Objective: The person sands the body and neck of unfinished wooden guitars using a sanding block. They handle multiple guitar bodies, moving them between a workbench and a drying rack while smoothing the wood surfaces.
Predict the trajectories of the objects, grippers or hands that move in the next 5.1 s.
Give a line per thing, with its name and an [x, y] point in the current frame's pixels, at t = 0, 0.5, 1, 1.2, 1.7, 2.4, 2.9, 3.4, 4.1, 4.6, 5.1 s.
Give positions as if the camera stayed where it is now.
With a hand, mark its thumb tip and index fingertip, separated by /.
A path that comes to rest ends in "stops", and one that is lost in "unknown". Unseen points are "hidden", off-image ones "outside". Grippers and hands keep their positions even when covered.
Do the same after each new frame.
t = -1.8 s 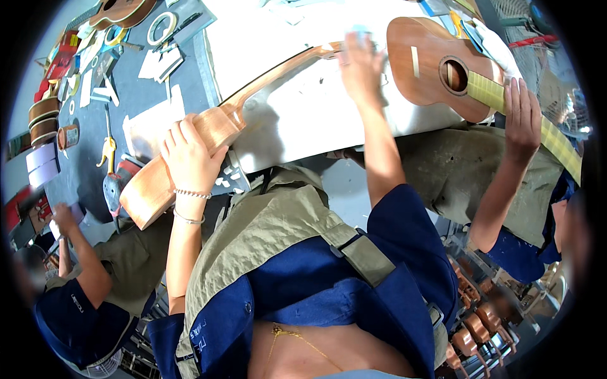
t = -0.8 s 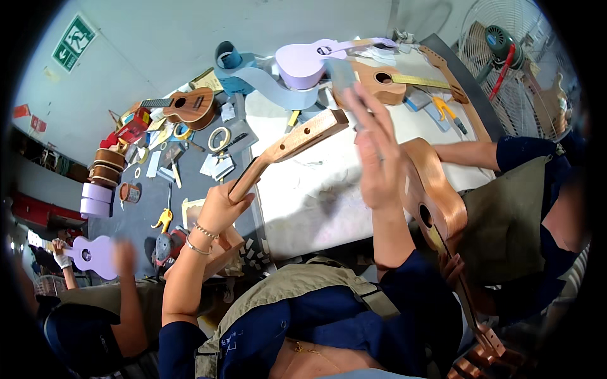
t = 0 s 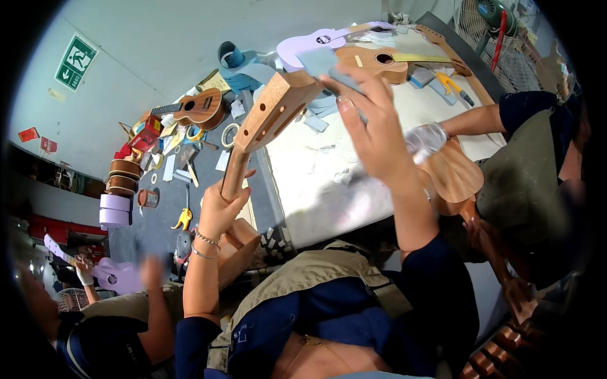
wooden guitar with taped fretboard: [235, 232] [230, 257] [267, 293] [267, 294] [264, 292] [262, 301] [230, 354] outside outside outside outside
long blue sanding block: [327, 71] [345, 98] [273, 208] [282, 180] [279, 191] [301, 148] [301, 148] [301, 148] hidden hidden hidden
yellow air blow gun: [184, 218] [184, 218] [184, 218] [184, 218] [184, 218] [184, 218] [184, 218] [189, 212] outside [264, 378] outside
left hand: [248, 193]/[250, 177] [257, 225]/[250, 201] [285, 258]/[278, 238] [285, 257]/[277, 237] [281, 257]/[275, 237] [279, 264]/[266, 245] [217, 357]/[203, 363] outside outside outside unknown
right hand: [342, 103]/[329, 76] [358, 114]/[352, 99] [298, 227]/[285, 210] [299, 208]/[286, 193] [296, 210]/[286, 202] [326, 159]/[318, 143] [238, 229]/[236, 221] [191, 215]/[207, 194] outside [276, 373]/[279, 361] outside/[278, 371]

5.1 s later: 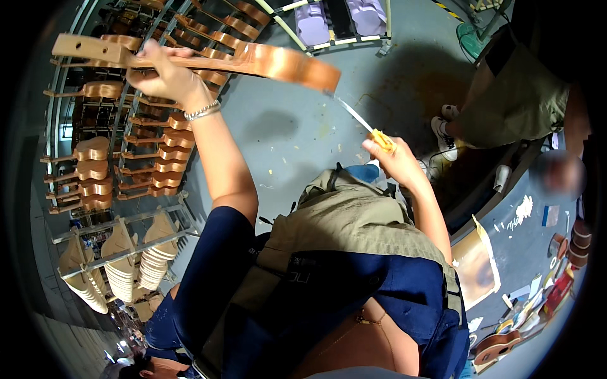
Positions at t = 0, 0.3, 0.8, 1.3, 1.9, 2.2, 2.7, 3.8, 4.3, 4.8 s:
wooden guitar with taped fretboard: [251, 61] [260, 62] [250, 94] [289, 94] [406, 157] [425, 192] [289, 123] [136, 33] [111, 22] [111, 23]
yellow air blow gun: [381, 140] [379, 163] [379, 158] [372, 140] [430, 193] [518, 290] hidden hidden hidden hidden
left hand: [149, 45]/[147, 49] [143, 46]/[151, 42] [125, 80]/[147, 78] [224, 8]/[233, 18] [307, 29]/[302, 39] [330, 52]/[315, 64] [268, 74]/[268, 81] [175, 85]/[169, 90] [158, 75]/[157, 79] [154, 77]/[153, 79]
right hand: [362, 153]/[369, 163] [365, 172]/[376, 180] [373, 160]/[379, 169] [361, 136]/[380, 142] [407, 184]/[404, 172] [525, 289]/[525, 278] [474, 260]/[478, 261] [133, 26]/[134, 24] [96, 19]/[100, 17] [98, 14]/[102, 11]

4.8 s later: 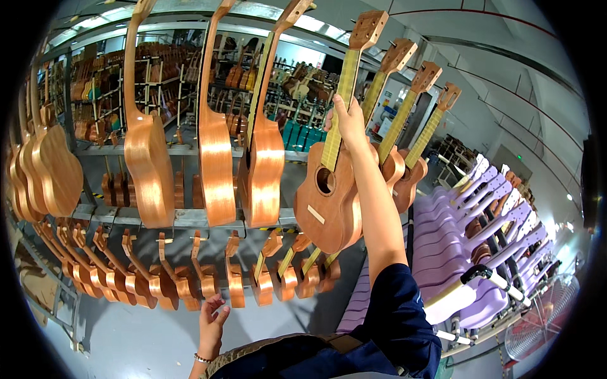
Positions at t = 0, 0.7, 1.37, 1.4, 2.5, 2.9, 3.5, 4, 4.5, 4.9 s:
wooden guitar with taped fretboard: [329, 169] [321, 165] [320, 149] [320, 149] hidden hidden hidden hidden hidden hidden
wooden guitar with taped fretboard: [263, 152] [263, 152] [273, 187] [272, 210] hidden hidden hidden hidden hidden hidden
left hand: [228, 309]/[220, 298] [221, 307]/[217, 296] [200, 301]/[199, 291] [202, 299]/[201, 288] outside outside unknown
right hand: [336, 95]/[334, 98] [335, 106]/[339, 102] [261, 129]/[286, 102] [263, 148]/[288, 122] unknown

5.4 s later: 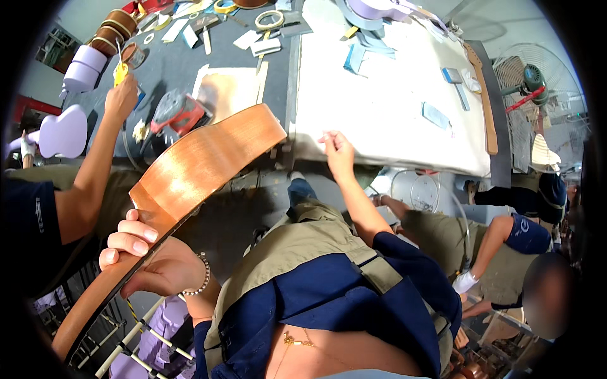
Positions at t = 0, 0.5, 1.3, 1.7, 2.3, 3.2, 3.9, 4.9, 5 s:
wooden guitar with taped fretboard: [190, 175] [229, 88] [202, 83] [191, 93] [191, 85] [199, 82] [186, 85] [192, 83] [192, 83]
small pale sanding block: hidden hidden [282, 75] [246, 88] [239, 93] [259, 93] [234, 93] [235, 93] [240, 92]
left hand: [125, 296]/[116, 247] [168, 141]/[165, 114] [133, 119]/[164, 88] [152, 90]/[163, 83] [141, 88]/[169, 71] [125, 117]/[158, 88] [128, 98]/[161, 75] [131, 84]/[162, 69] [136, 83]/[164, 68]
right hand: [325, 134]/[321, 134] [354, 60]/[365, 60] [291, 84]/[279, 64] [246, 110]/[232, 91] [240, 112]/[223, 97] [259, 90]/[260, 76] [240, 119]/[224, 98] [241, 112]/[225, 96] [243, 113]/[227, 97]

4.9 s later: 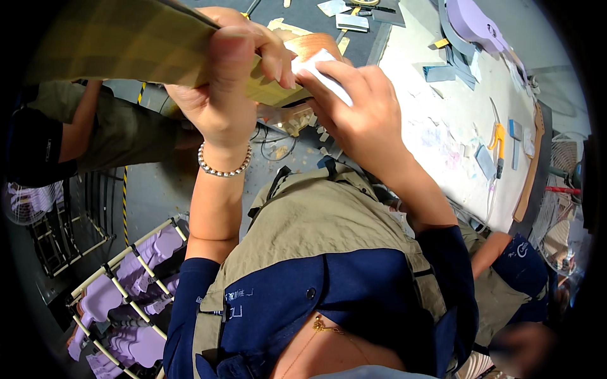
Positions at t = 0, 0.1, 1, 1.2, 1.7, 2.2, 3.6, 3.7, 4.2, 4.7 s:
wooden guitar with taped fretboard: [296, 71] [296, 71] [273, 79] [262, 87] [258, 87] [256, 82] [272, 89] [274, 93] [310, 95] [368, 76]
small pale sanding block: [322, 76] [329, 77] [330, 91] [331, 82] [331, 89] [313, 69] [319, 67] [329, 62] [403, 55] [436, 108]
left hand: [197, 44]/[250, 27] [207, 45]/[255, 27] [198, 70]/[218, 57] [176, 100]/[210, 65] [184, 83]/[215, 60] [191, 77]/[221, 56] [193, 60]/[237, 43] [197, 59]/[242, 43] [280, 58]/[230, 19] unknown
right hand: [320, 99]/[310, 77] [323, 101]/[312, 78] [329, 114]/[311, 91] [328, 112]/[312, 87] [328, 119]/[313, 99] [315, 105]/[300, 85] [320, 97]/[308, 73] [322, 98]/[307, 73] [393, 80]/[389, 56] [436, 124]/[440, 104]

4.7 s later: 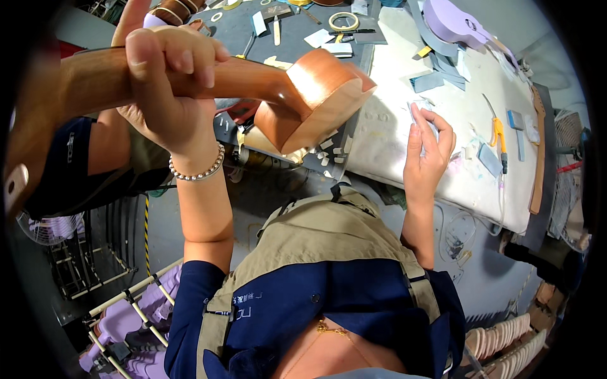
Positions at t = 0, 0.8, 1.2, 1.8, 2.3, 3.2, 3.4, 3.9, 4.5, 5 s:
wooden guitar with taped fretboard: [299, 97] [252, 101] [276, 95] [267, 94] [292, 102] [260, 110] [280, 102] [292, 106] [268, 158] [270, 158]
long blue sanding block: [426, 82] [426, 82] [426, 82] [426, 82] [426, 82] [426, 82] [426, 82] [421, 83] [306, 131] [255, 127]
small pale sanding block: [420, 114] [372, 113] [382, 120] [388, 111] [415, 105] [332, 115] [346, 92] [364, 64] stops
left hand: [135, 50]/outside [184, 53]/[177, 9] [210, 25]/outside [156, 87]/[152, 46] [163, 60]/[176, 35] [150, 149]/[146, 110] [133, 166]/[138, 121] [159, 191]/[195, 157] [168, 203]/[185, 196] [163, 216]/[186, 211]
right hand: [414, 127]/[414, 107] [369, 128]/[366, 107] [378, 135]/[375, 114] [381, 124]/[378, 106] [409, 117]/[407, 101] [333, 150]/[321, 133] [385, 112]/[386, 100] [409, 82]/[432, 77] [321, 150]/[304, 132] [284, 151]/[258, 135]

